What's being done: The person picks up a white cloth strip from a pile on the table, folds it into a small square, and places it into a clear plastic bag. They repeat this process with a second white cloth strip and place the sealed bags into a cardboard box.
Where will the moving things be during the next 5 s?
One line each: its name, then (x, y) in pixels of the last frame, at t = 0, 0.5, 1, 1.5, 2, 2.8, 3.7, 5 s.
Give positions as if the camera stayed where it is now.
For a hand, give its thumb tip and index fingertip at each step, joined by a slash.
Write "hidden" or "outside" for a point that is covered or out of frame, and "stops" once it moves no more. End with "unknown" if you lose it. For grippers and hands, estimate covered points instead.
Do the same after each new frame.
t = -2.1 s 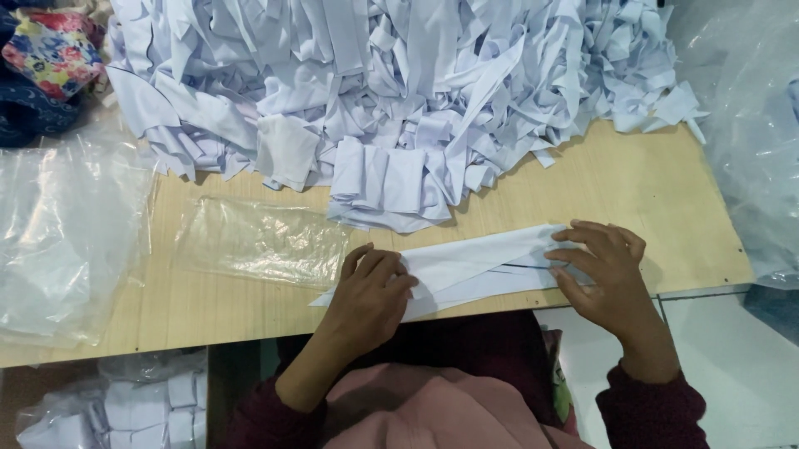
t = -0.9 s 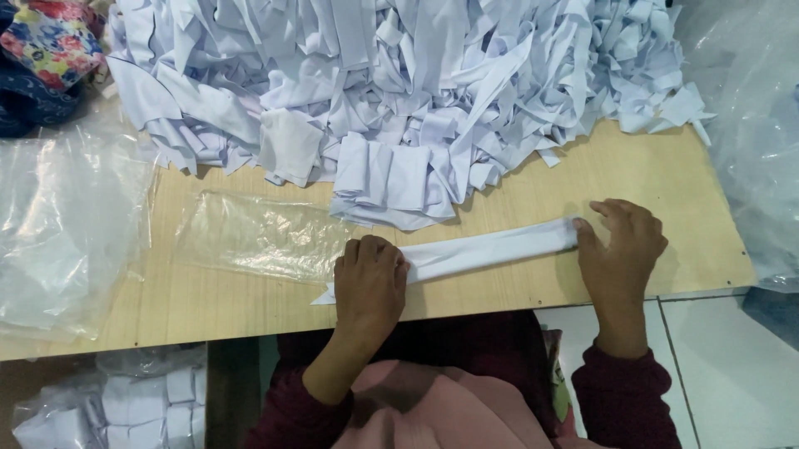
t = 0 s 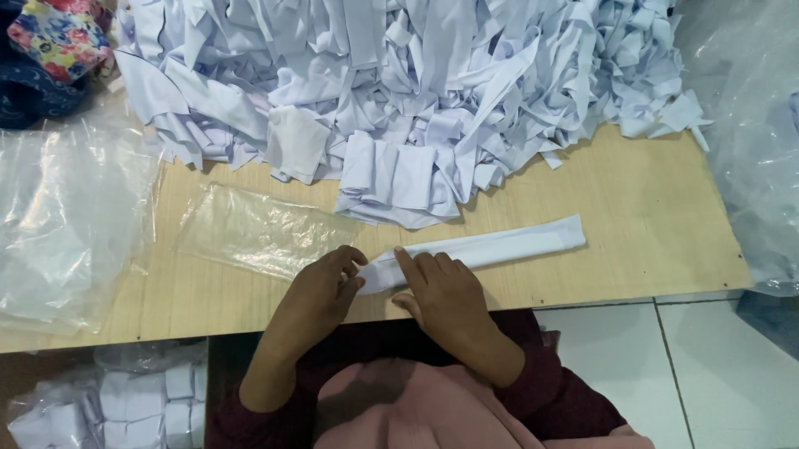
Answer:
white cloth strip bundle: (468, 251) (484, 249) (498, 248) (490, 243) (485, 245) (489, 238) (473, 262) (488, 248)
left hand: (358, 283)/(364, 265) (460, 210)/(461, 240) (462, 250)/(461, 240) (458, 281)/(447, 263) (459, 280)/(460, 276) (445, 297)/(481, 271) (454, 280)/(487, 250) (477, 249)/(476, 233)
right hand: (393, 295)/(401, 255) (426, 274)/(417, 269) (502, 250)/(503, 245) (483, 251)/(517, 222) (484, 239)/(512, 219) (507, 213)/(531, 203) (495, 279)/(486, 277) (498, 243)/(506, 238)

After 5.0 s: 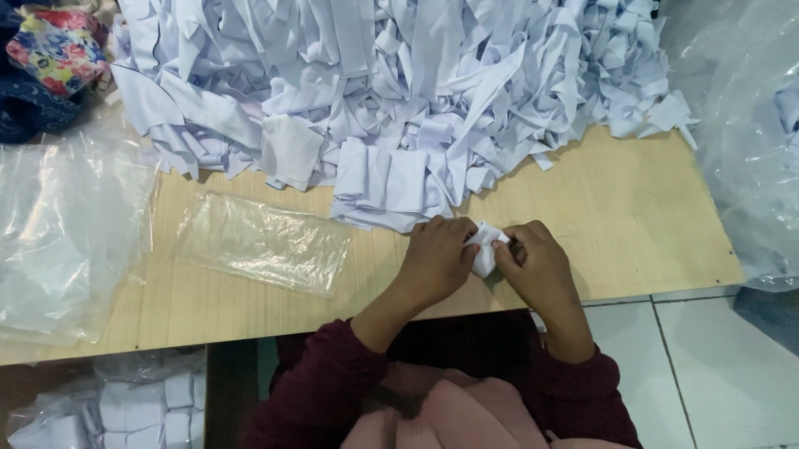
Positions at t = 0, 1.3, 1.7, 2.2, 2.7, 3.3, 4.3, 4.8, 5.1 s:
white cloth strip bundle: (486, 248) (443, 280) (427, 273) (433, 271) (459, 193) (448, 135) (442, 157) (433, 162) (431, 177)
small clear plastic bag: (265, 243) (265, 243) (265, 243) (265, 243) (324, 277) (396, 240) (399, 227) stops
left hand: (474, 249)/(473, 234) (447, 288)/(444, 264) (434, 284)/(428, 256) (389, 289)/(387, 271) (384, 283)/(388, 246) (403, 178)/(403, 183) (421, 147)/(421, 137) (425, 167)/(419, 152) (423, 156)/(420, 152)
right hand: (495, 243)/(503, 237) (443, 301)/(442, 257) (440, 287)/(435, 261) (445, 275)/(442, 264) (471, 195)/(474, 188) (464, 126)/(460, 123) (448, 150)/(446, 146) (439, 165)/(443, 142) (443, 139)/(441, 155)

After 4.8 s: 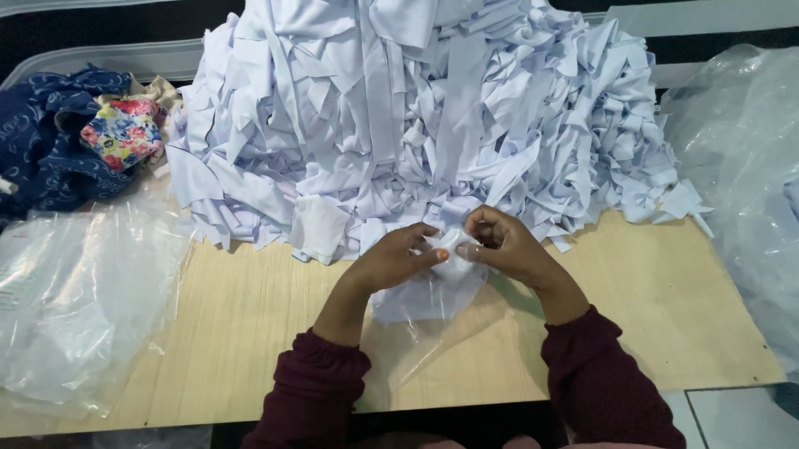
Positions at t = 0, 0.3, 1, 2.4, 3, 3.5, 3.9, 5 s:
white cloth strip bundle: (454, 249) (452, 263) (457, 262) (458, 266) (453, 270) (455, 276) (451, 280) (444, 289)
small clear plastic bag: (424, 306) (420, 305) (429, 296) (436, 294) (436, 291) (439, 294) (440, 285) (445, 281)
left hand: (448, 256)/(440, 238) (444, 244)/(441, 238) (447, 254)/(440, 244) (453, 259)/(456, 245) (453, 261)/(455, 249) (451, 272)/(455, 233) (450, 270)/(456, 220) (448, 251)/(448, 208)
right hand: (460, 253)/(464, 231) (464, 229)/(462, 243) (461, 246)/(465, 242) (468, 245)/(473, 245) (470, 261)/(478, 258) (464, 263)/(463, 253) (460, 263)/(463, 255) (446, 273)/(450, 263)

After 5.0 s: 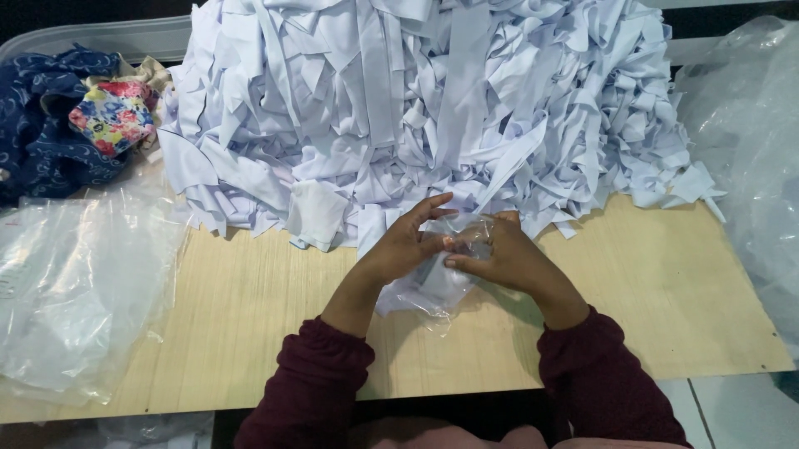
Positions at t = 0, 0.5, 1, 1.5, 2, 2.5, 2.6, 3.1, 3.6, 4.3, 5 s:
white cloth strip bundle: (446, 277) (448, 269) (445, 279) (448, 276) (450, 275) (438, 270) (440, 255) (437, 224) (432, 229) (416, 222) (419, 228)
small clear plastic bag: (447, 269) (444, 263) (452, 259) (454, 259) (456, 253) (450, 247) (455, 236) (457, 215) (460, 222) (467, 225) (475, 234)
left hand: (450, 238)/(450, 193) (451, 240)/(445, 205) (457, 252)/(451, 245) (460, 253)/(453, 243) (438, 257)/(421, 249) (445, 233)/(439, 220) (433, 206)/(438, 197) (440, 210)/(435, 197) (439, 210)/(433, 205) (411, 199)/(406, 191) (415, 204)/(412, 197)
right hand: (448, 261)/(452, 250) (449, 254)/(464, 243) (456, 252)/(472, 253) (453, 251)/(461, 254) (453, 251)/(460, 248) (452, 257)/(463, 256) (452, 243)/(459, 241) (453, 218)/(456, 215) (448, 231)/(461, 227) (597, 152)/(607, 136) (565, 156)/(526, 183)

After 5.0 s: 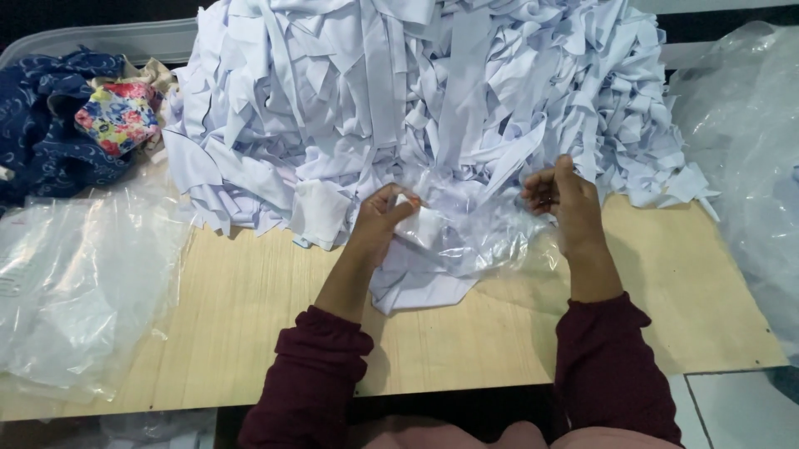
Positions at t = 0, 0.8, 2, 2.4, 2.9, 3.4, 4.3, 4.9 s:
white cloth strip bundle: (422, 226) (324, 305) (313, 326) (287, 312) (288, 309) (277, 318) stops
small clear plastic bag: (477, 232) (363, 278) (309, 315) (302, 292) (300, 289) (294, 299) stops
wide white cloth strip: (416, 258) (416, 258) (416, 258) (397, 248) (450, 232) (535, 291) (527, 295) (460, 327)
left hand: (418, 203)/(414, 196) (315, 296)/(302, 292) (315, 351)/(316, 335) (289, 329)/(288, 318) (298, 313)/(288, 296) (433, 305)/(435, 299) (393, 289)/(392, 272) (355, 342)/(332, 315)
right hand: (566, 155)/(527, 182) (447, 216)/(448, 198) (326, 340)/(310, 290) (404, 223)/(399, 217) (487, 190)/(501, 177) (624, 273)/(646, 253) (482, 304)/(475, 299) (581, 293)/(581, 287)

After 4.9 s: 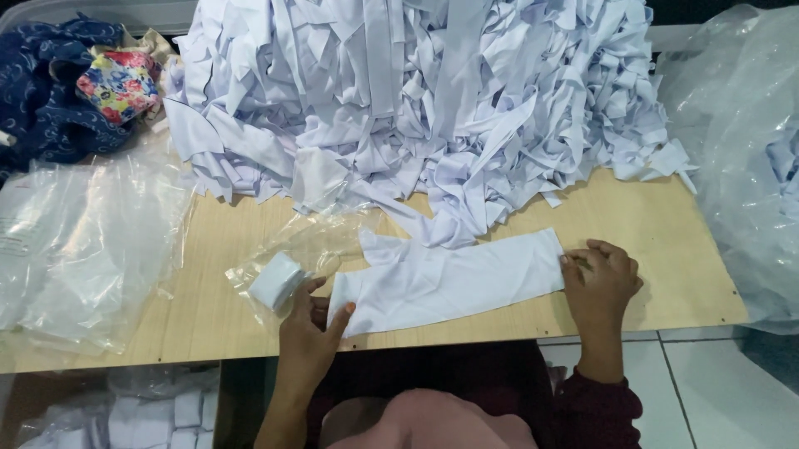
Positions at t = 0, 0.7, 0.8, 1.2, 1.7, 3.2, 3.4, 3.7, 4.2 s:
wide white cloth strip: (449, 282) (460, 281) (461, 281) (466, 286) (473, 285) (452, 298) stops
long tapered white cloth strip: (393, 246) (393, 246) (393, 246) (393, 246) (393, 246) (409, 250) (414, 223) (418, 155) (451, 296)
left hand: (350, 304)/(327, 280) (349, 318)/(349, 285) (359, 304)/(346, 280) (337, 293)/(341, 278) (367, 305)/(363, 300) (392, 273)/(376, 268) (388, 223)/(387, 230) (378, 197)/(384, 204) (504, 403)/(487, 408)
right hand: (566, 263)/(567, 257) (575, 264)/(592, 246) (575, 264)/(587, 243) (584, 261)/(591, 244) (592, 262)/(591, 244) (580, 275)/(588, 268) (585, 276)/(594, 267) (615, 277)/(610, 268) (474, 306)/(455, 264)

